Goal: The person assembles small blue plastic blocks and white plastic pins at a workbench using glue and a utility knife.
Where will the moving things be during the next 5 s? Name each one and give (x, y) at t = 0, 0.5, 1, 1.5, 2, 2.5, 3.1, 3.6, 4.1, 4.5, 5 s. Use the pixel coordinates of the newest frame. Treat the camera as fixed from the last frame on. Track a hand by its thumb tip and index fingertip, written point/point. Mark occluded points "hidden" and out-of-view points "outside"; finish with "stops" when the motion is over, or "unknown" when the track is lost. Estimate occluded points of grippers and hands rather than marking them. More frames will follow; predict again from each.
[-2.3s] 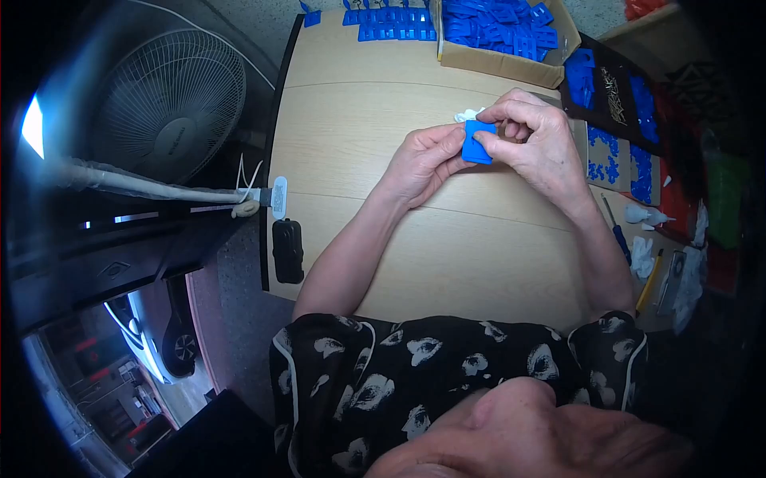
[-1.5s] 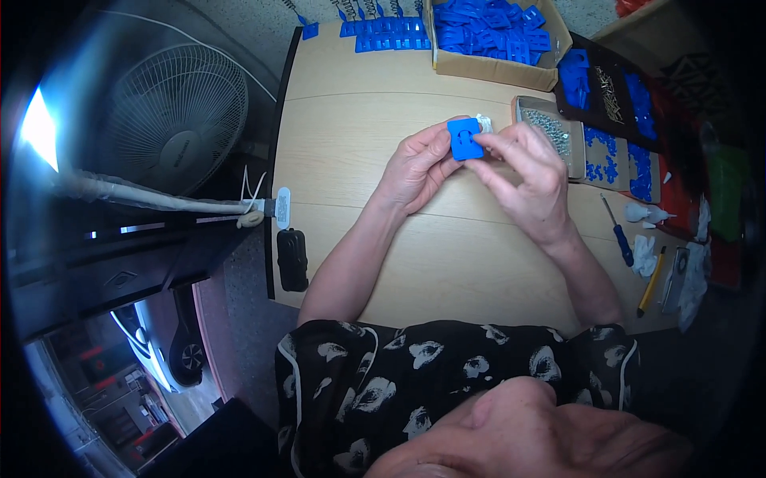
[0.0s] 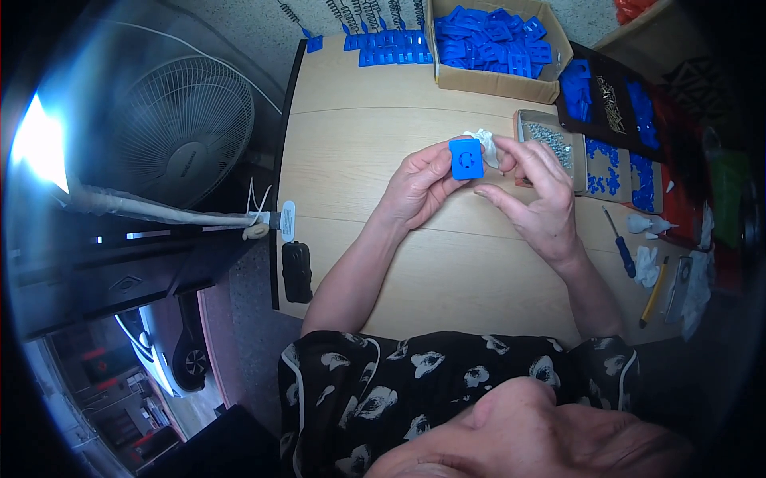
blue grooved plastic block: (466, 160) (467, 164) (470, 168) (473, 171) (475, 174) (471, 170) (468, 165) (471, 164) (474, 165) (470, 163) (472, 171)
blue plate with round hole: (467, 159) (467, 163) (471, 166) (475, 169) (477, 173) (474, 168) (468, 163) (471, 163) (474, 164) (472, 162) (472, 170)
right hand: (486, 189)/(494, 151) (483, 187)/(485, 141) (484, 190)/(483, 144) (483, 170)/(498, 173) (486, 173)/(497, 174) (482, 171)/(497, 171) (495, 159)/(497, 155) (489, 165)/(484, 163) (488, 164)/(487, 168) (482, 186)/(488, 172) (484, 192)/(490, 179)

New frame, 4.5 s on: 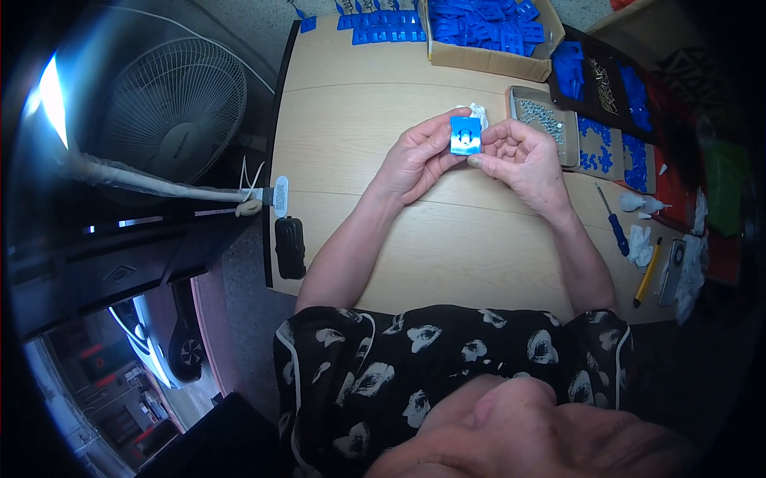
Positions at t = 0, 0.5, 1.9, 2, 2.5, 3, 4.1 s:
blue grooved plastic block: (464, 136) (466, 143) (472, 153) (471, 153) (469, 139) (470, 141) (474, 144)
blue plate with round hole: (466, 135) (466, 142) (474, 151) (473, 151) (470, 138) (473, 140) (476, 143)
left hand: (443, 124)/(465, 112) (445, 131)/(469, 119) (456, 143)/(476, 132) (456, 144)/(477, 132) (450, 127)/(469, 116) (459, 130)/(471, 118) (459, 139)/(475, 127)
right hand: (476, 159)/(482, 145) (478, 163)/(484, 151) (481, 152)/(494, 147) (481, 152)/(495, 148) (487, 135)/(484, 140) (479, 141)/(485, 144) (484, 143)/(497, 140)

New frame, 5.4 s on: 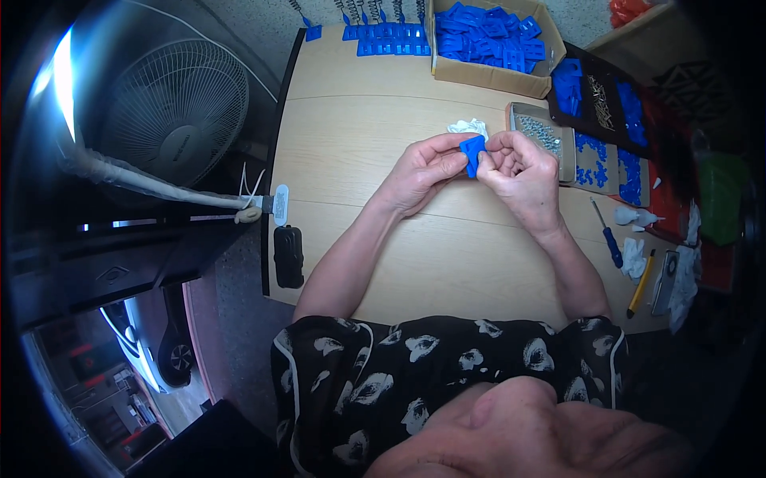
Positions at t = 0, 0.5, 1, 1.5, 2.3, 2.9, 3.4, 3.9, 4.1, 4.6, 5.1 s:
blue grooved plastic block: (469, 155) (470, 156) (474, 162) (473, 166) (472, 173) (471, 196) stops
blue plate with round hole: (474, 155) (475, 156) (477, 160) (501, 164) (543, 173) (550, 202) (538, 219) (516, 223) (458, 170) (406, 144) (409, 146)
crumpled white tissue: (468, 128) (468, 128) (468, 128) (468, 128) (468, 128) (468, 128) (468, 128) (468, 128) (468, 128) (460, 123) (433, 142)
left hand: (462, 156)/(477, 137) (465, 160)/(475, 141) (466, 162)/(478, 148) (455, 157)/(473, 146) (456, 164)/(469, 150) (447, 185)/(444, 176) (515, 228)/(522, 227) (495, 227)/(500, 230) (443, 178)/(448, 180) (398, 153)/(403, 151) (403, 155)/(407, 156)
right hand: (481, 156)/(491, 149) (483, 157)/(490, 150) (485, 158)/(486, 137) (503, 147)/(500, 131) (564, 177)/(527, 151) (574, 214)/(529, 173) (554, 229)/(519, 190) (523, 224)/(502, 195) (484, 163)/(479, 139) (460, 132)/(458, 115) (432, 152)/(432, 124)

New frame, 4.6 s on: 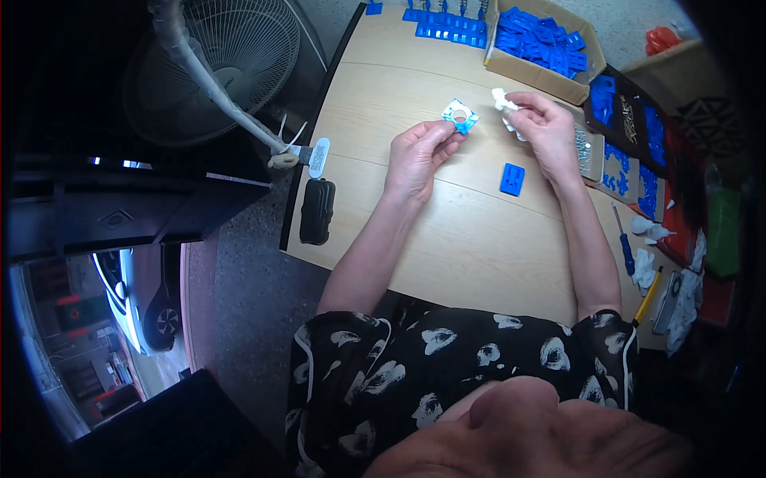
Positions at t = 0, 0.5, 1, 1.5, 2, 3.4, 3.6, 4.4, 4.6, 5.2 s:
blue grooved plastic block: (512, 179) (512, 179) (512, 179) (512, 179) (512, 179) (512, 179) (515, 177) (533, 177) (532, 176) (528, 173)
blue plate with round hole: (460, 117) (463, 119) (477, 129) (477, 130) (488, 142) hidden (475, 151) stops
crumpled white tissue: (507, 111) (484, 121) (499, 117) (500, 124) (521, 117) (555, 209) (555, 209) (553, 204) (552, 206) (538, 204)
left hand: (450, 124)/(454, 125) (455, 126)/(458, 128) (464, 134)/(465, 137) (466, 137)/(468, 141) (473, 145)/(478, 151) (501, 195)/(505, 136) (504, 194)/(512, 139) (530, 197)/(526, 137) (529, 194)/(522, 133) (519, 188)/(522, 137)
right hand: (507, 118)/(507, 104) (483, 128)/(485, 105) (500, 118)/(498, 108) (499, 129)/(501, 115) (523, 117)/(523, 105) (553, 211)/(553, 195) (553, 210)/(554, 195) (550, 205)/(552, 188) (549, 204)/(554, 191) (535, 200)/(539, 194)

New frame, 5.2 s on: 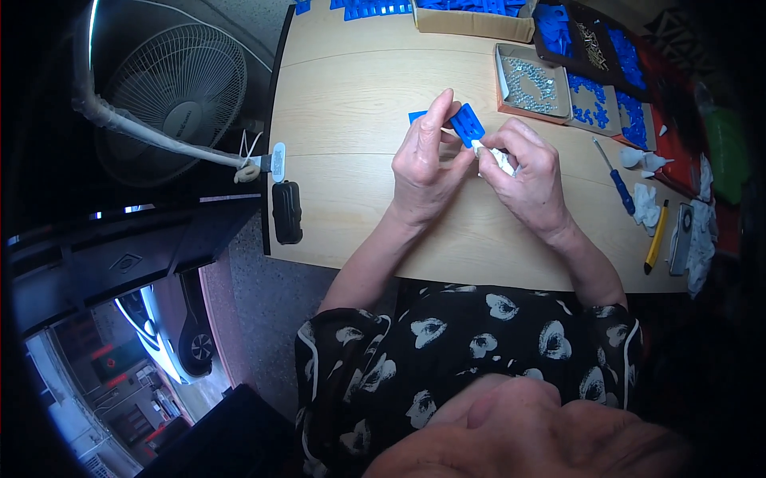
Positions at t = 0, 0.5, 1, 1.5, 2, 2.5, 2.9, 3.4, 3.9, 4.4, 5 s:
crumpled white tissue: (493, 157) (477, 152) (518, 147) (479, 148) (527, 118) (498, 143) (498, 109) (492, 129) (494, 142) (490, 117) (505, 98)
left hand: (471, 144)/(449, 90) (466, 146)/(459, 96) (480, 145)/(431, 83) (479, 150)/(447, 89) (477, 147)/(430, 83) (478, 149)/(435, 87) (486, 158)/(449, 93) (480, 150)/(438, 89) (481, 151)/(441, 90) (483, 156)/(453, 97) (474, 155)/(474, 120)
right hand: (489, 152)/(492, 145) (479, 145)/(480, 142) (525, 143)/(522, 130) (481, 148)/(480, 139) (531, 118)/(535, 109) (494, 142)/(501, 135) (498, 108)/(504, 103) (494, 132)/(492, 119) (493, 139)/(498, 131) (490, 120)/(488, 107) (503, 100)/(501, 88)

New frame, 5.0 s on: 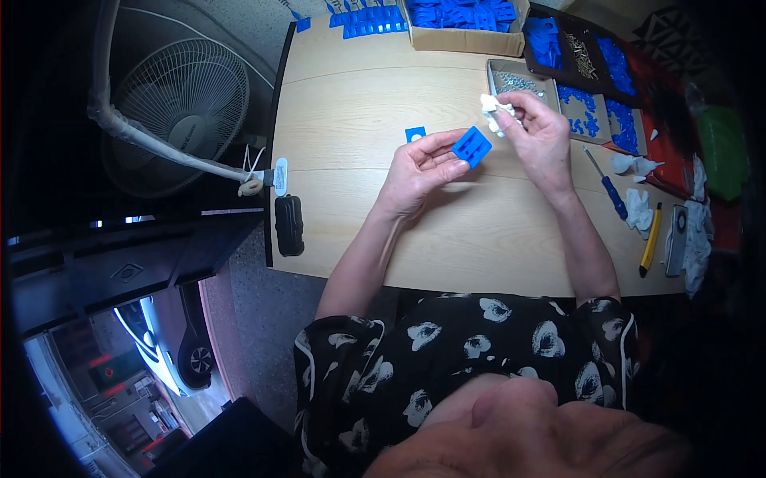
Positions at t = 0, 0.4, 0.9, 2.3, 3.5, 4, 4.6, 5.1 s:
blue grooved plastic block: (472, 147) (465, 158) (463, 148) (491, 191) (484, 200) stops
crumpled white tissue: (496, 112) (470, 149) (465, 142) (510, 192) (499, 202) (495, 201) (482, 215) (482, 209)
left hand: (467, 168)/(467, 134) (467, 166)/(466, 135) (465, 163)/(458, 133) (483, 216)/(499, 150) (488, 218)/(490, 177) (490, 215)/(487, 183) stops
right hand: (494, 114)/(491, 103) (472, 147)/(469, 137) (462, 143)/(468, 134) (507, 192)/(509, 184) (497, 201)/(497, 191) (494, 202)/(493, 192) (493, 214)/(491, 210) (491, 216)/(489, 209)

